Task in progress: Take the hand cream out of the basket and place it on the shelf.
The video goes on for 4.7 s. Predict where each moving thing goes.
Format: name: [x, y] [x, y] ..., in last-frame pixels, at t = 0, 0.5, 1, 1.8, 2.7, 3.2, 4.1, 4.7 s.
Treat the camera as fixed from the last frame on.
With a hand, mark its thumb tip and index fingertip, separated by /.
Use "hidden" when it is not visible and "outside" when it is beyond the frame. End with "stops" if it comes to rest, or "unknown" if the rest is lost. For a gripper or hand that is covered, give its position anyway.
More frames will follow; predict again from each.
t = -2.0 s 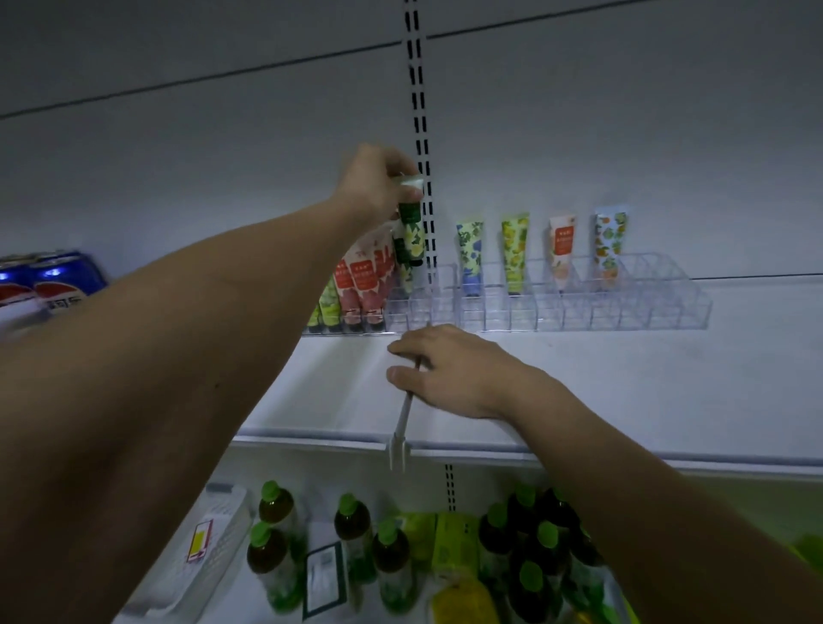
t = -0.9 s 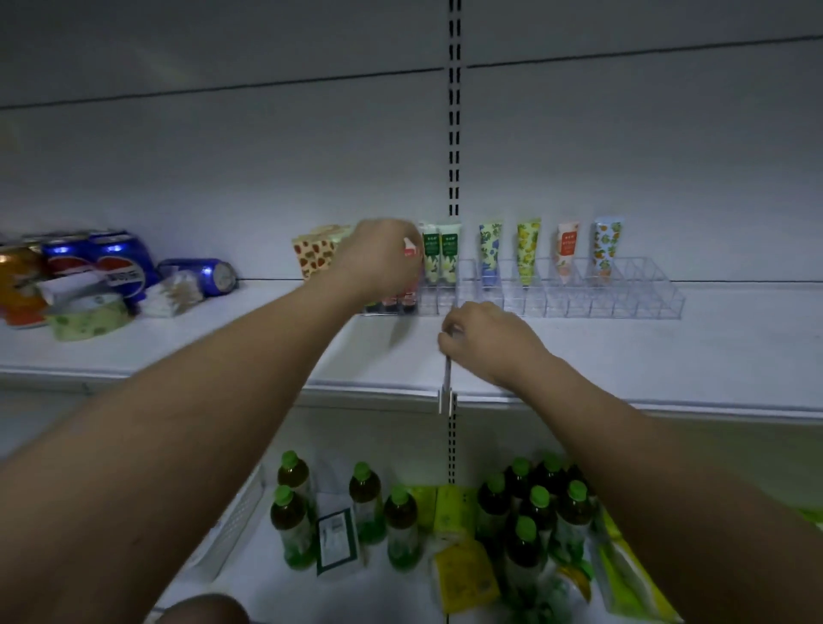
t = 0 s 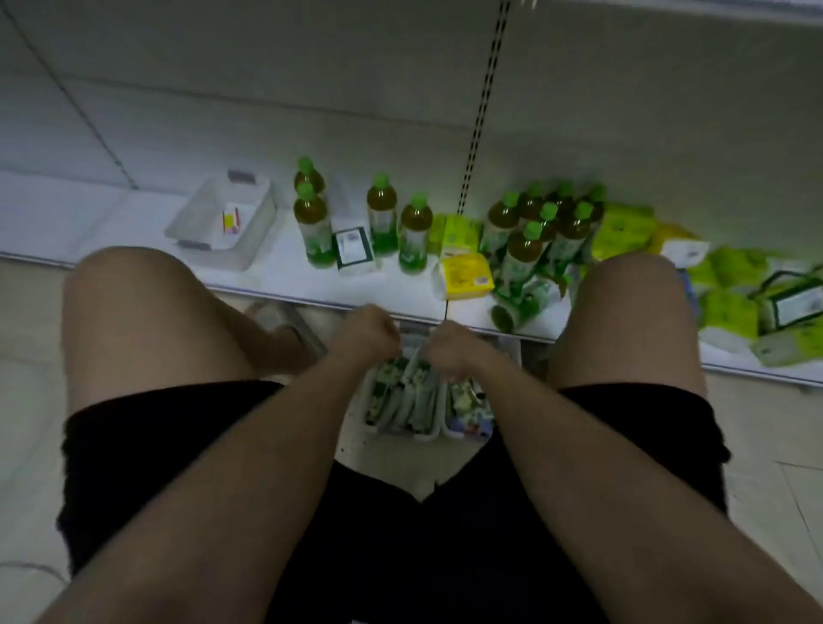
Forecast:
green floral hand cream tube: hidden hidden hidden [420, 260] outside outside outside outside
green floral hand cream tube: hidden hidden hidden [460, 261] outside outside outside outside
right hand: [427, 357]/[429, 360] [419, 368]/[417, 363] [410, 388]/[412, 374] [449, 227]/[453, 236] outside outside outside outside

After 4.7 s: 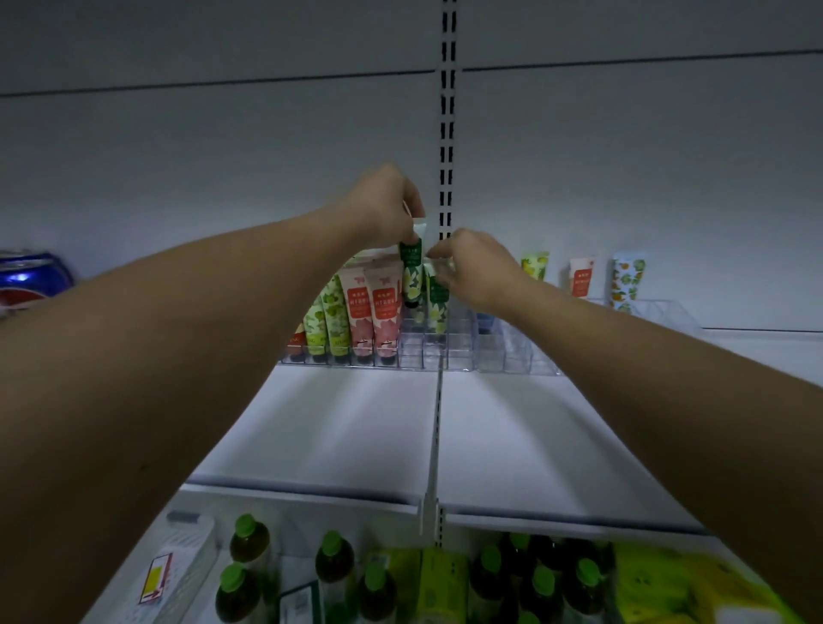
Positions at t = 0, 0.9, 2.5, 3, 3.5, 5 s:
green floral hand cream tube: [411, 264] [415, 296] hidden hidden hidden hidden
left hand: [416, 233]/[421, 216] [416, 250]/[417, 253] outside unknown
right hand: [442, 268]/[431, 249] [396, 412]/[387, 382] outside unknown

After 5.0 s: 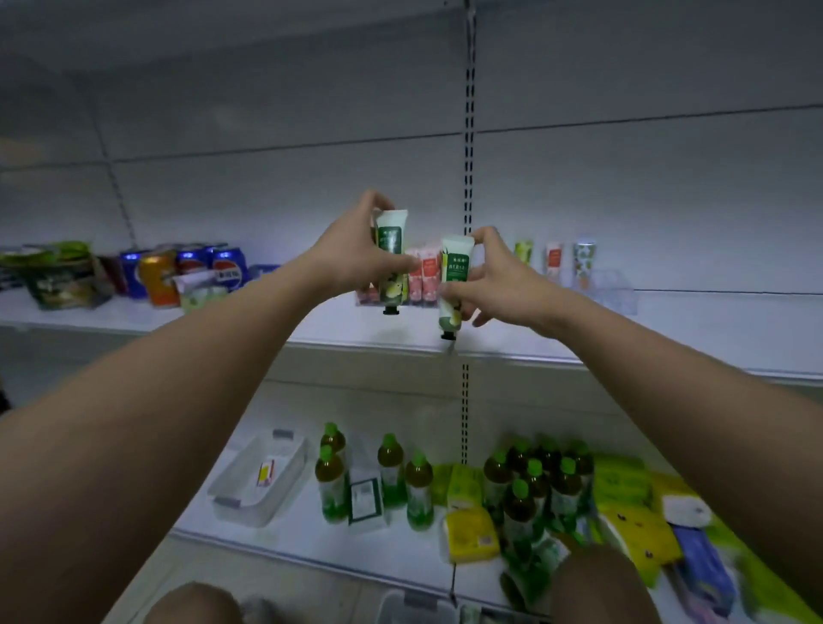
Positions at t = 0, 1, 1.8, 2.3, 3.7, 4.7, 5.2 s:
green floral hand cream tube: [391, 260] [436, 242] [442, 234] [447, 247] [445, 272] hidden hidden
green floral hand cream tube: [453, 286] [463, 257] [460, 268] stops
left hand: [417, 262]/[394, 214] [441, 226]/[442, 212] [440, 209]/[441, 203] [449, 216]/[448, 211] [442, 241]/[442, 243] [361, 577]/[360, 584] unknown
right hand: [440, 288]/[456, 246] [464, 231]/[458, 231] [466, 255]/[469, 246] [436, 324]/[438, 313] [437, 324]/[437, 312] [405, 576]/[413, 583] unknown

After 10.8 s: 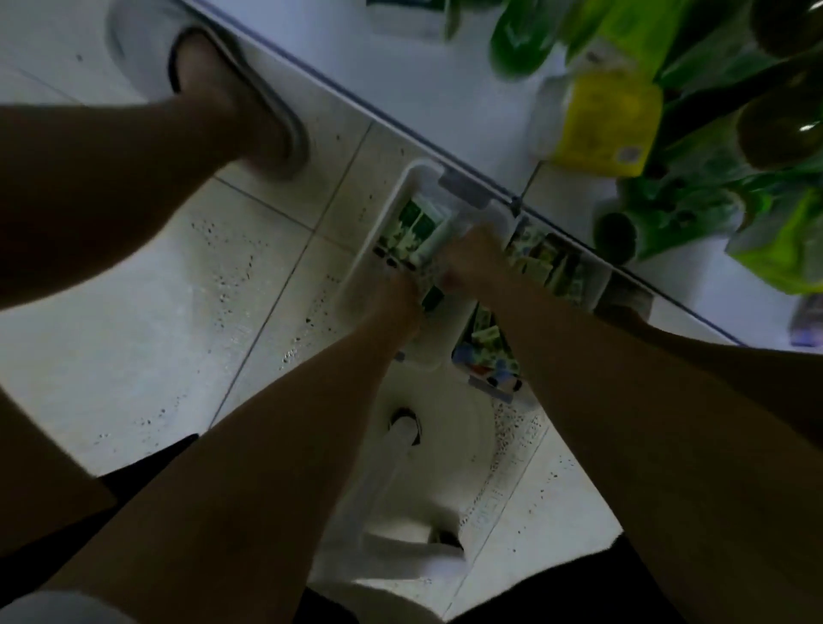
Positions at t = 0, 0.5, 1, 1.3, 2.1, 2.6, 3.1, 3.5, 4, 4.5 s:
green floral hand cream tube: [430, 299] [424, 295] [455, 182] hidden hidden hidden hidden hidden hidden hidden
green floral hand cream tube: [435, 242] [436, 241] [550, 149] hidden hidden hidden hidden hidden hidden hidden
left hand: [422, 300]/[411, 278] [421, 310]/[407, 290] [466, 189]/[449, 148] unknown
right hand: [448, 251]/[440, 258] [438, 221]/[436, 225] [563, 36]/[538, 75] unknown

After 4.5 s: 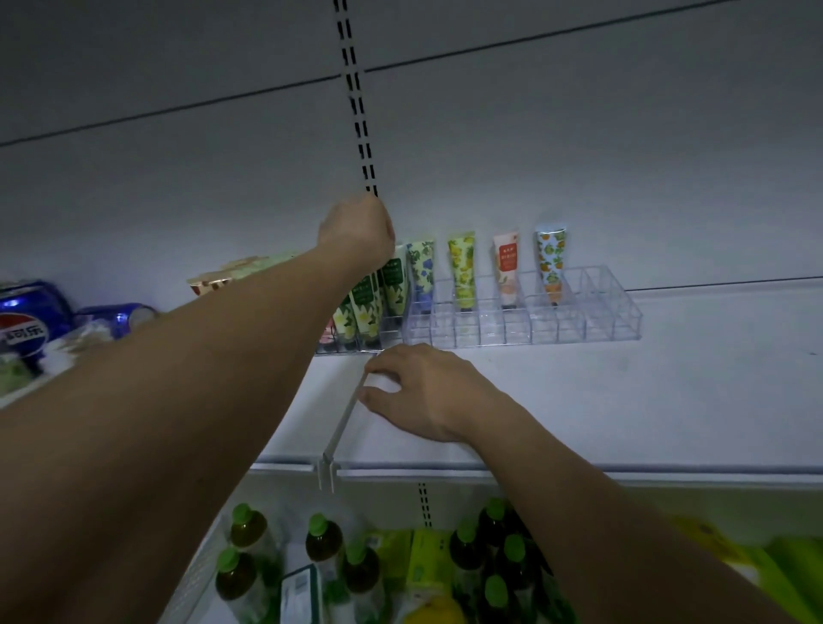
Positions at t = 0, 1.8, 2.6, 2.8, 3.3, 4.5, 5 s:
green floral hand cream tube: [393, 279] hidden hidden hidden [303, 346] hidden hidden
green floral hand cream tube: outside outside outside outside [189, 558] [346, 242] [369, 257]
green floral hand cream tube: outside outside outside outside outside [389, 277] [389, 292]
right hand: [358, 385]/[363, 357] outside outside outside outside/[231, 578] [375, 243]/[377, 245] [391, 253]/[394, 246]

